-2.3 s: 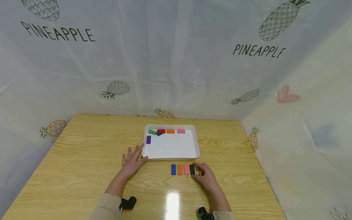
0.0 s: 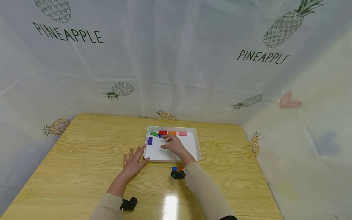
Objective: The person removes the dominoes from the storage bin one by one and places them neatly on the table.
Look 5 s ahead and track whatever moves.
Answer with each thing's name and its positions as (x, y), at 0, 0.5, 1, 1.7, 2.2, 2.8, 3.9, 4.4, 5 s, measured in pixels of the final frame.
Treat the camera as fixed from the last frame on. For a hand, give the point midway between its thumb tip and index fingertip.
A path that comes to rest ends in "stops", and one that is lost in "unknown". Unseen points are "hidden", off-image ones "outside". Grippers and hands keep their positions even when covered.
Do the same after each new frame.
red domino: (163, 133) (163, 133) (162, 138) (164, 146) (166, 150) (172, 152) (190, 161) (198, 167) (202, 170)
right hand: (161, 143) (158, 140) (159, 143) (162, 149) (164, 154) (170, 154) (191, 160) (198, 169) (202, 172)

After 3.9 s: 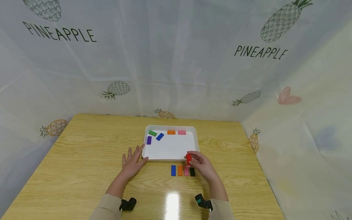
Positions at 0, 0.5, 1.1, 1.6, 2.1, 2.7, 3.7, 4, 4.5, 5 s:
red domino: (189, 159) (197, 166) (201, 168) (199, 170) stops
right hand: (189, 159) (196, 168) (201, 171) (199, 173) (197, 173) (197, 173) (197, 159) (190, 150) (181, 139) (178, 138)

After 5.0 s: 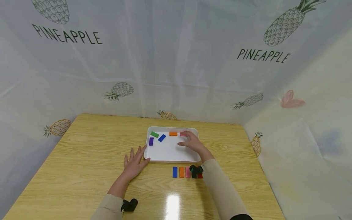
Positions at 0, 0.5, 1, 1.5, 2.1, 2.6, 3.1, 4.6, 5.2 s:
pink domino: (183, 134) (182, 135) (180, 143) (179, 152) (179, 149) (182, 162) (180, 173) (175, 185) (175, 185)
right hand: (180, 140) (178, 142) (177, 150) (178, 155) (177, 152) (182, 159) (181, 172) (177, 186) (174, 189)

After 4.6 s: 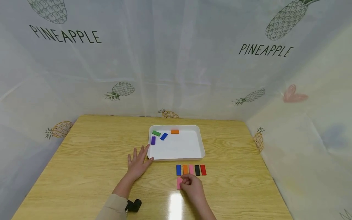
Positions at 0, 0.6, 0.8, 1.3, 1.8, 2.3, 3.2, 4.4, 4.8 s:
purple domino: (153, 141) (153, 141) (153, 141) (153, 141) (153, 141) (153, 141) (153, 141) (155, 144) (157, 147)
right hand: (181, 184) (178, 188) (178, 188) (178, 186) (179, 159) (163, 148) (154, 146) (153, 147) (155, 150)

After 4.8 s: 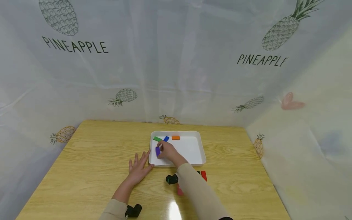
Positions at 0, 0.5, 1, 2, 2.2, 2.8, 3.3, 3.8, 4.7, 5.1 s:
purple domino: (158, 152) (164, 153) (168, 154) (183, 174) (185, 179) (188, 187) stops
right hand: (157, 154) (163, 156) (167, 157) (183, 177) (185, 181) (187, 190) (187, 192) (187, 192) (187, 192) (188, 186)

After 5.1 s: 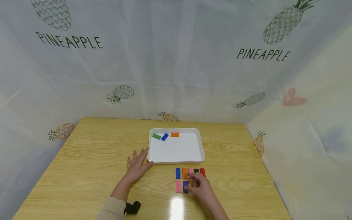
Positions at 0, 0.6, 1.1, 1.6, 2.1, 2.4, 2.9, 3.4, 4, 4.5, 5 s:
orange domino: (175, 134) (175, 134) (175, 134) (175, 134) (174, 134) (174, 136) (174, 146) (174, 151) (176, 157) (182, 156) (189, 159)
right hand: (186, 184) (181, 154) (174, 145) (173, 142) (172, 142) (173, 144) (174, 149) (175, 155) (178, 160) (183, 158) (189, 159)

